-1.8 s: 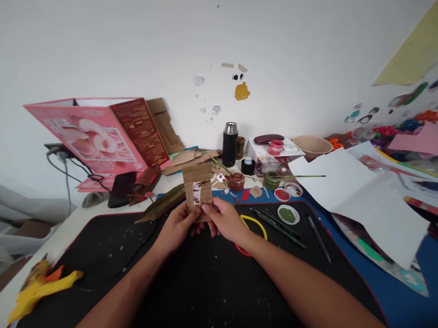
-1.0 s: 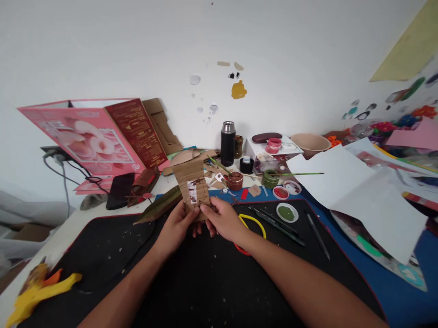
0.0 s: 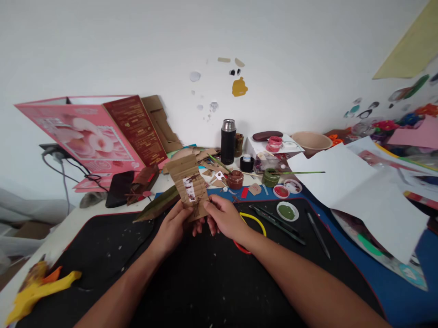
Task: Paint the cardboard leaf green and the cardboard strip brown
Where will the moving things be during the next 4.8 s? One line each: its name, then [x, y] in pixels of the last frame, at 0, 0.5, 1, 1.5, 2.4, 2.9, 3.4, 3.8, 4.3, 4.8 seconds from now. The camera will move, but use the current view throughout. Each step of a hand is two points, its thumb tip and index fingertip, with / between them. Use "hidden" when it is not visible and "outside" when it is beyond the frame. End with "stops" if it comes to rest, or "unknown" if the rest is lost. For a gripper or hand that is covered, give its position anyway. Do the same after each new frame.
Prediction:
brown cardboard strip with white label: [190, 186] [192, 188] [193, 186] [194, 191] [194, 195] [192, 183] [193, 183] [193, 182] [192, 188] [193, 187]

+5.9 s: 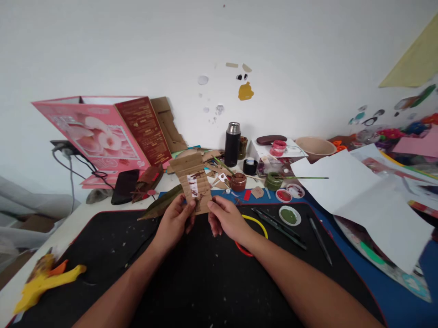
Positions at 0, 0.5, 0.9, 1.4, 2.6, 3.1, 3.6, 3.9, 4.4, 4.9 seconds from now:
brown cardboard strip with white label: [194, 183] [196, 192] [197, 184] [202, 184] [199, 195] [194, 194] [197, 196] stops
left hand: [200, 200]/[196, 203] [208, 209]/[203, 211] [205, 206]/[200, 208] [199, 204]/[197, 212] [205, 206]/[202, 205] [201, 203]/[198, 205] [204, 207]/[201, 206] [204, 208]/[200, 206] [201, 206]/[201, 200] [202, 208]/[202, 201]

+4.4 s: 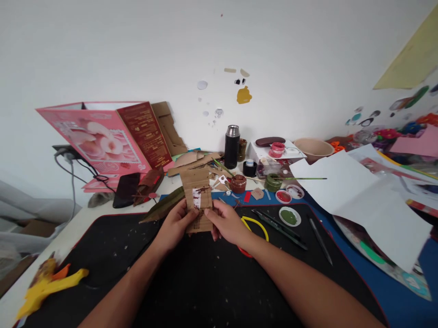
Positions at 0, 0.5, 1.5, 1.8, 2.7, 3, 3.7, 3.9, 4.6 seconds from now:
brown cardboard strip with white label: [198, 198] [198, 200] [199, 205] [199, 205] [200, 207] [199, 209] [197, 206] [197, 207] [201, 214]

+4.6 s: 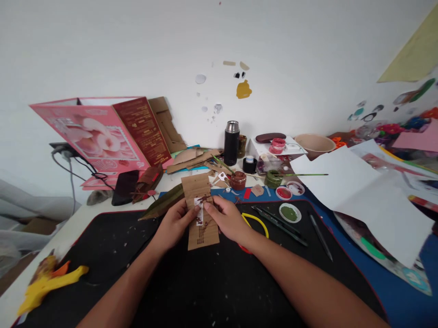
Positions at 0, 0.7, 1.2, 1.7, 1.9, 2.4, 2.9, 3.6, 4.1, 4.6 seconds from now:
brown cardboard strip with white label: [200, 210] [198, 211] [199, 210] [201, 206] [201, 208] [198, 212] [199, 217] [198, 219] [199, 217] [200, 223]

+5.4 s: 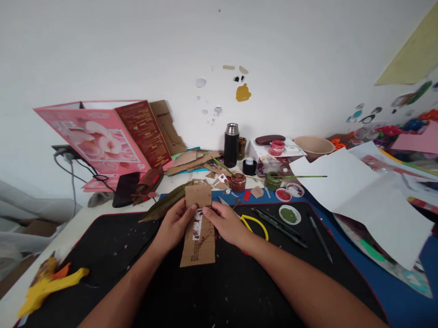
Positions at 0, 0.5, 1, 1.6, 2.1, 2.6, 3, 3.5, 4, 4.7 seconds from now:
brown cardboard strip with white label: [199, 225] [201, 231] [199, 230] [199, 228] [201, 234] [199, 237] [198, 236] [198, 243] [199, 243] [200, 249]
right hand: [200, 207]/[198, 214] [201, 208]/[200, 215] [201, 207]/[201, 214] [203, 204]/[208, 216] [202, 205]/[204, 212] [201, 208]/[199, 215] [200, 207]/[201, 215] [199, 209]/[198, 215] [201, 207]/[197, 210] [199, 208]/[198, 216]

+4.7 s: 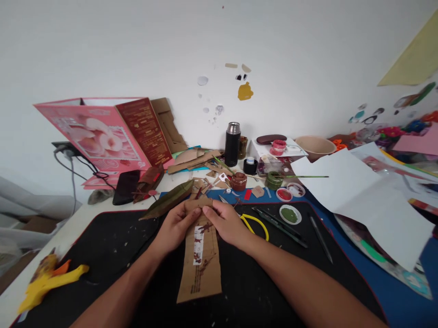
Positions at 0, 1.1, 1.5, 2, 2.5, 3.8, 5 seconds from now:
brown cardboard strip with white label: [201, 247] [202, 247] [202, 249] [208, 253] [200, 251] [200, 229] [196, 202]
left hand: [204, 207]/[204, 209] [207, 206]/[201, 208] [203, 204]/[200, 211] [206, 208]/[200, 215] [203, 204]/[201, 213] [196, 200]/[199, 207] [198, 201]/[200, 196]
right hand: [200, 206]/[199, 214] [204, 204]/[208, 215] [203, 206]/[210, 216] [204, 205]/[208, 216] [204, 204]/[210, 215] [202, 201]/[208, 214] [202, 203]/[209, 217]

